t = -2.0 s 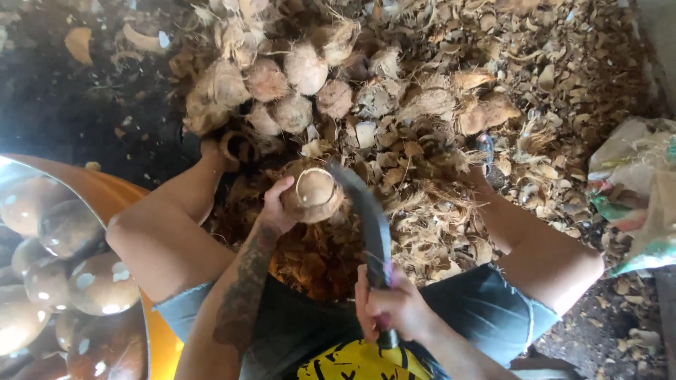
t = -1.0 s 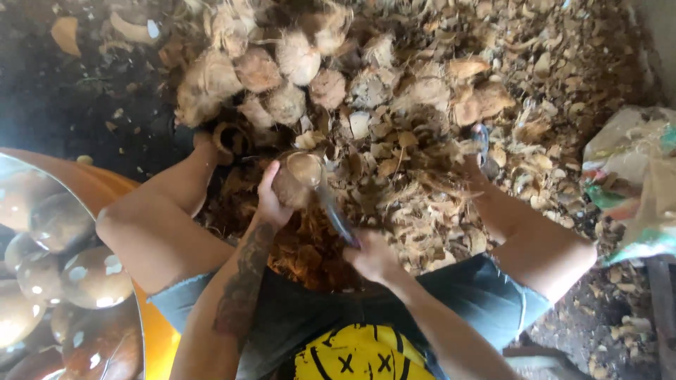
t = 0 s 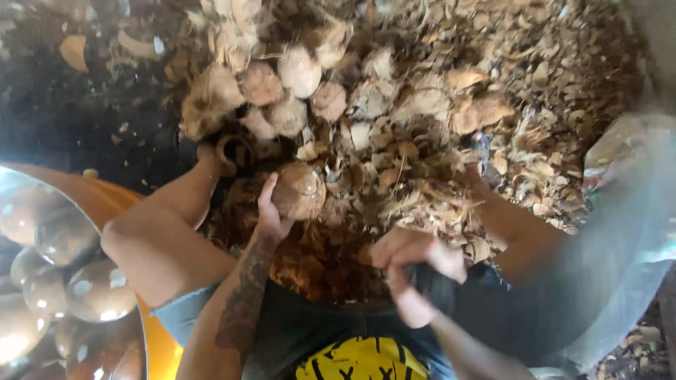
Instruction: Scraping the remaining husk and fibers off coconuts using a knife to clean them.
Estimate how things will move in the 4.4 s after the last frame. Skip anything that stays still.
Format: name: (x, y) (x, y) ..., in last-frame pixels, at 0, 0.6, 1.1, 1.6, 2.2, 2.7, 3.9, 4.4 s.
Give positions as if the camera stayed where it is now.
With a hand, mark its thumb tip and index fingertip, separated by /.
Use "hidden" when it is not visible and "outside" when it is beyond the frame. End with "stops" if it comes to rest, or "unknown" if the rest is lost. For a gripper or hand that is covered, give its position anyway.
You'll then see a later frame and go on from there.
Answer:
round brown coconut: (298, 191) (301, 190) (307, 187) (308, 190) (311, 196) (303, 193) (315, 190) (306, 194)
large curved knife: (544, 311) (369, 219) (375, 226) (357, 233) (564, 340) (373, 245) (341, 240) (365, 233)
left hand: (289, 192)/(280, 171) (280, 164)/(297, 162) (272, 166)/(298, 163) (287, 172)/(306, 162) (282, 179)/(310, 170) (275, 168)/(299, 166) (305, 183)/(317, 167) (288, 171)/(302, 172)
right hand: (368, 240)/(370, 235) (354, 288)/(358, 301) (366, 260)/(373, 271) (355, 263)/(360, 269) (396, 302)/(398, 299) (369, 260)/(374, 276) (337, 280)/(341, 278) (366, 262)/(360, 257)

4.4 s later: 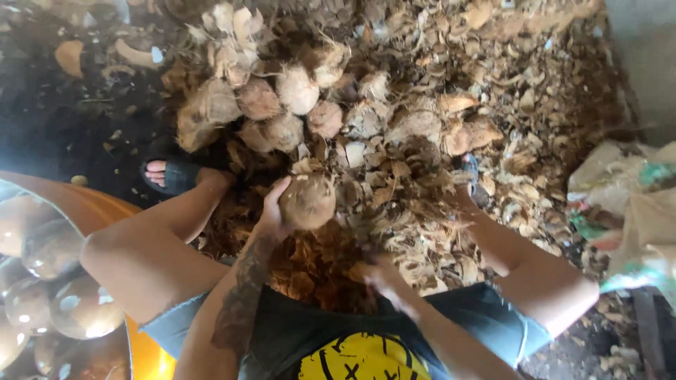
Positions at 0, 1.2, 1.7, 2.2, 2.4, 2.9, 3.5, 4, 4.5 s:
large curved knife: (365, 241) (435, 299) (372, 235) (370, 234) (389, 212) (361, 226) (433, 308) (392, 264) (394, 226)
left hand: (292, 176)/(305, 178) (289, 176)/(293, 175) (291, 177)/(308, 170) (280, 173)/(309, 171) (279, 170)/(309, 168) (285, 178)/(311, 176) (276, 174)/(298, 174) (287, 177)/(299, 180) (281, 182)/(301, 177)
right hand: (365, 270)/(359, 265) (375, 275)/(371, 269) (358, 303)/(357, 292) (365, 267)/(367, 275) (374, 267)/(373, 266) (362, 270)/(364, 276) (358, 273)/(361, 258) (364, 291)/(362, 282) (379, 266)/(377, 269)

